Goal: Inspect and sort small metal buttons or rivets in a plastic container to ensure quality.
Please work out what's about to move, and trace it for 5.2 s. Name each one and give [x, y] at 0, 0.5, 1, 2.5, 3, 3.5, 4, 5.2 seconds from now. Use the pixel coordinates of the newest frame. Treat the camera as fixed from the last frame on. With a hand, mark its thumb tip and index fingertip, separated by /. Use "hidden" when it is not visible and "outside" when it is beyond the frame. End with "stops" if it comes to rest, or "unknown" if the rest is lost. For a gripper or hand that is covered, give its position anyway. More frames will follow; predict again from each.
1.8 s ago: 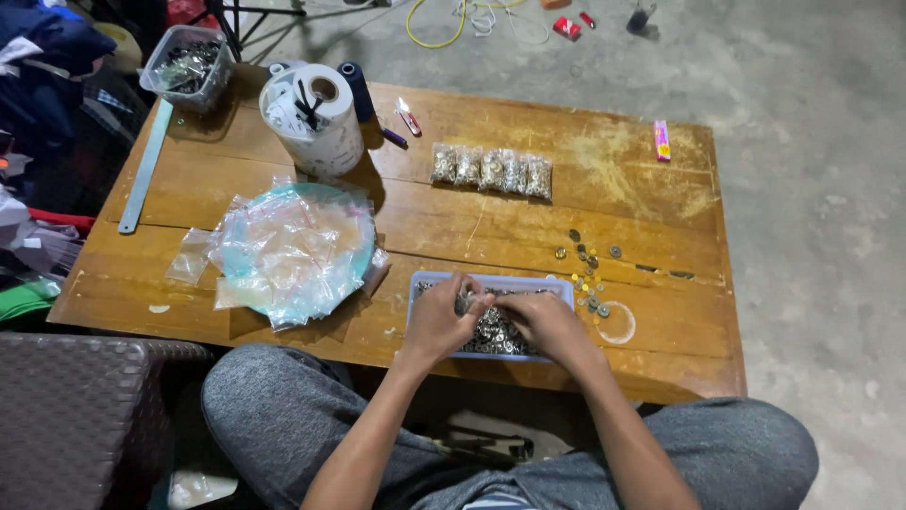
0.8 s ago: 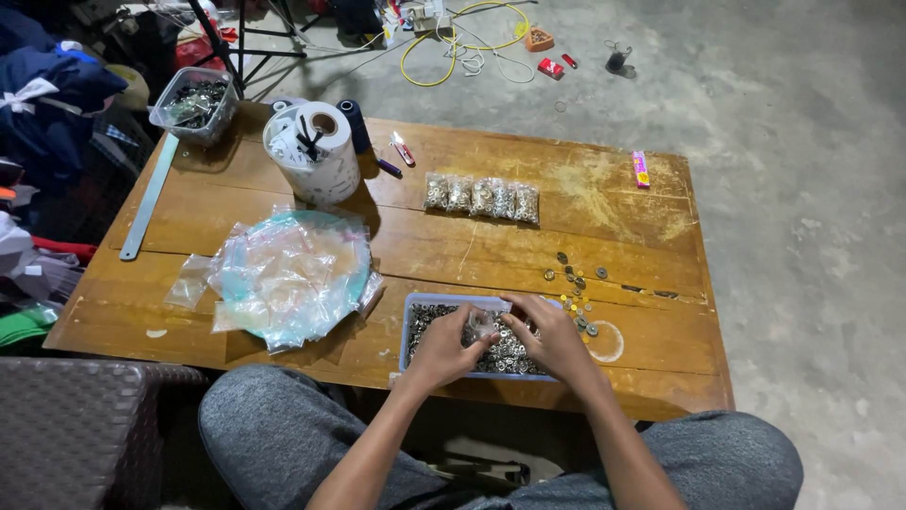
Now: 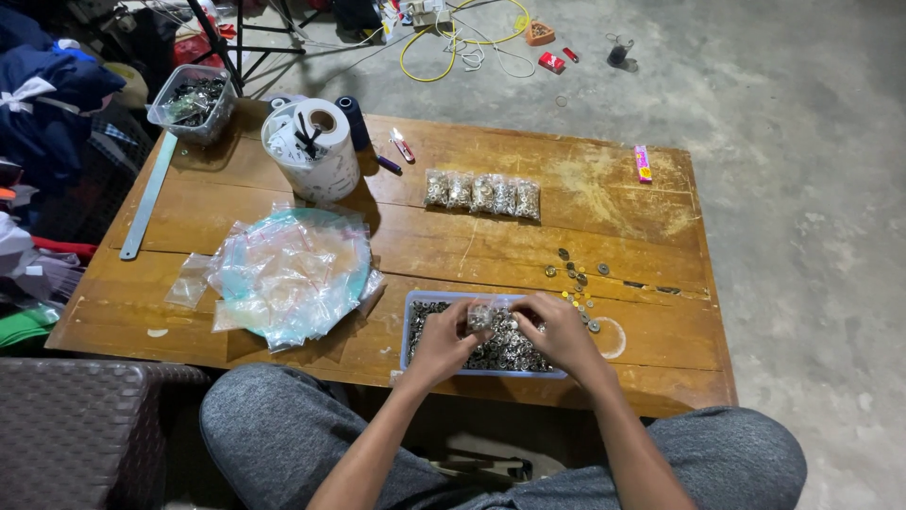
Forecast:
small clear plastic bag of metal buttons: [480, 320] [493, 334] [493, 334] [487, 328] [488, 328] [491, 331] [492, 328] [483, 318]
left hand: [490, 333]/[486, 309] [491, 349]/[501, 323] [494, 353]/[499, 326] [494, 345]/[497, 329] [499, 346]/[497, 329] [498, 343]/[500, 335] [491, 345]/[498, 340] [504, 327]/[496, 324]
right hand: [516, 315]/[509, 309] [510, 321]/[501, 312] [512, 319]/[503, 310] [506, 330]/[496, 321] [508, 326]/[497, 317] [506, 331]/[501, 320] [510, 326]/[505, 320] [520, 309]/[515, 287]

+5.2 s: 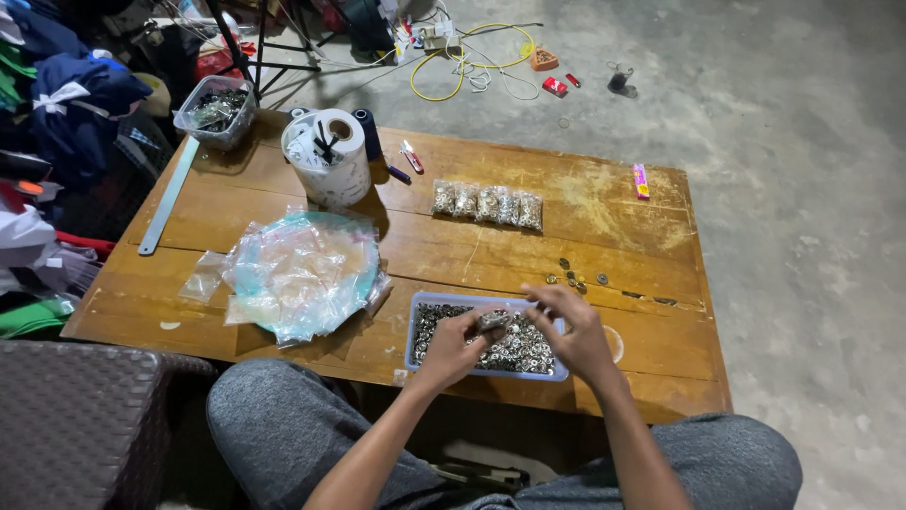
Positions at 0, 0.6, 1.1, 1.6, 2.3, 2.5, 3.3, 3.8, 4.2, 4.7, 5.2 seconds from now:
left hand: [510, 330]/[502, 328] [500, 321]/[491, 309] [504, 325]/[492, 324] [519, 324]/[501, 328] [521, 346]/[513, 329] [504, 323]/[501, 320] [511, 342]/[499, 326] [506, 338]/[496, 322] [509, 335]/[508, 323] stops
right hand: [526, 314]/[521, 292] [511, 347]/[502, 332] [522, 331]/[517, 318] [523, 307]/[519, 300] [536, 303]/[532, 298] [532, 336]/[524, 324] [522, 322]/[508, 310] [512, 326]/[508, 314] [506, 327]/[508, 322] stops

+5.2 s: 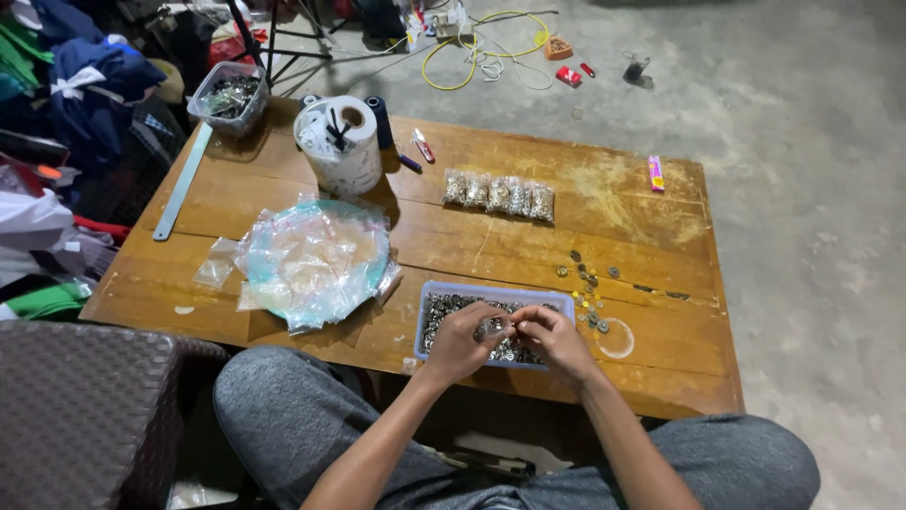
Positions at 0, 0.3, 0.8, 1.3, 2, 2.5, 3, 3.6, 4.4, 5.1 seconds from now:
right hand: [515, 325]/[510, 319] [512, 324]/[506, 318] [529, 315]/[524, 312] [521, 326]/[513, 316] [511, 326]/[493, 310] [519, 342]/[512, 331] [523, 337]/[513, 324] [522, 321]/[513, 314] [520, 349]/[516, 339] [521, 348]/[520, 341]

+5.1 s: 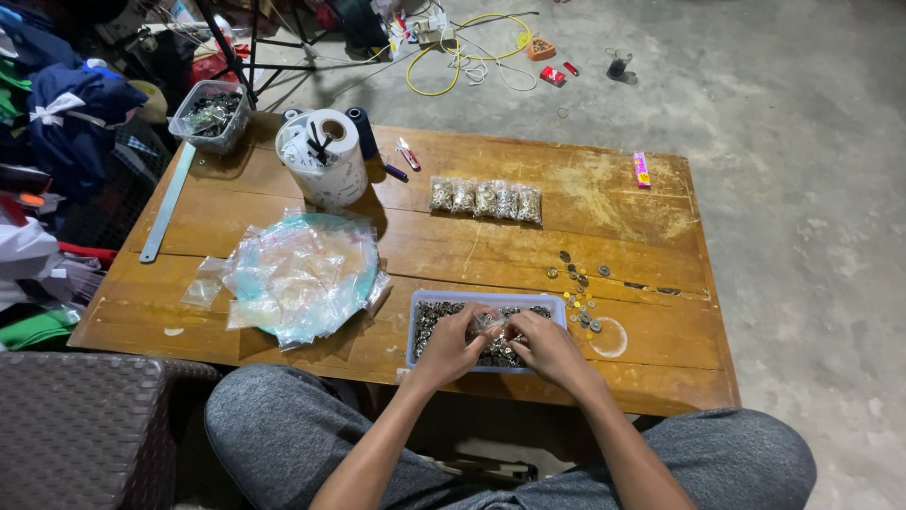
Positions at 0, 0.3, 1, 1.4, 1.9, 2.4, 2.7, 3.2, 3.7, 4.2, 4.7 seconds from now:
left hand: [501, 331]/[499, 318] [501, 330]/[496, 316] [500, 331]/[492, 312] [496, 347]/[497, 327] [493, 320]/[487, 315] [497, 331]/[491, 305] [490, 346]/[501, 319] [496, 349]/[504, 314] [498, 341]/[495, 317] [492, 329]/[497, 319] [496, 342]/[498, 324]
right hand: [512, 347]/[510, 341] [517, 343]/[505, 335] [511, 328]/[504, 316] [502, 326]/[498, 320] [503, 346]/[499, 327] [514, 336]/[506, 327] [517, 315]/[517, 301] [526, 306]/[519, 294] [514, 345]/[506, 331] [516, 313]/[511, 304] [511, 315]/[505, 311]

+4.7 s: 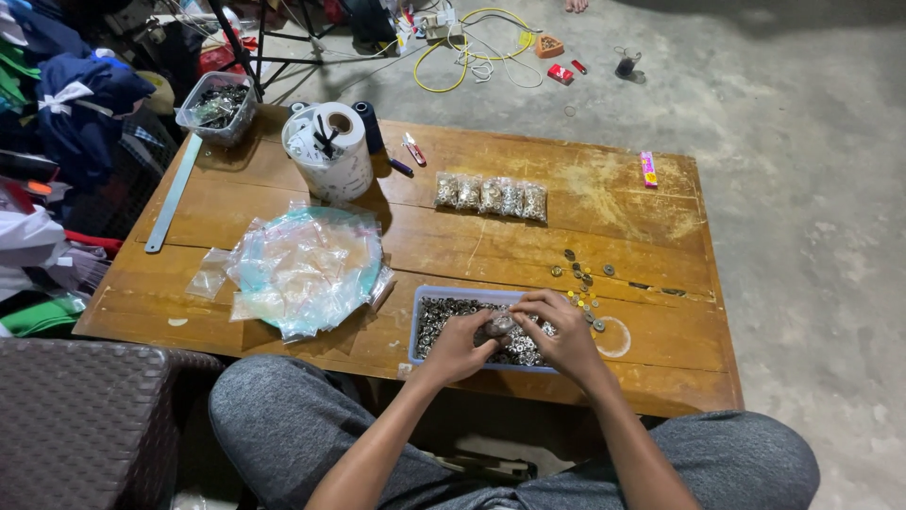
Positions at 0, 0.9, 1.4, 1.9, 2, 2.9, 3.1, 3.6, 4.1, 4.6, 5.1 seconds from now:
right hand: [517, 314]/[511, 310] [515, 320]/[512, 318] [515, 319]/[503, 310] [515, 343]/[512, 330] [513, 344]/[512, 334] [521, 323]/[514, 313] [519, 314]/[515, 304] [519, 315]/[513, 307] [516, 344]/[514, 332] [518, 319]/[515, 313] [515, 326]/[506, 317]

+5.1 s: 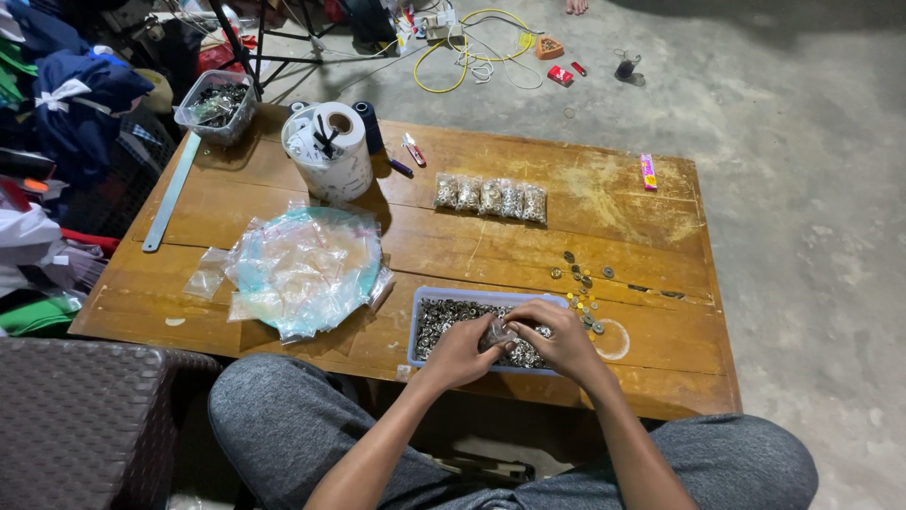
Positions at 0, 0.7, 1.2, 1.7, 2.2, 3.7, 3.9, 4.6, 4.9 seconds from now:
small clear plastic bag of metal buttons: [498, 333] [492, 327] [483, 328] [495, 351] [497, 351] [492, 338] [487, 336] [492, 335] [497, 343]
left hand: [510, 348]/[501, 337] [511, 339]/[498, 331] [506, 332]/[497, 323] [508, 352]/[499, 343] [512, 362]/[500, 348] [492, 357]/[511, 324] [501, 349]/[506, 319] [508, 344]/[503, 330] [512, 353]/[508, 331]
right hand: [514, 326]/[505, 318] [519, 330]/[516, 318] [516, 340]/[512, 330] [521, 346]/[512, 341] [512, 348]/[506, 338] [513, 368]/[498, 343] [515, 357]/[508, 343] [520, 338]/[512, 321] [518, 337]/[511, 318]

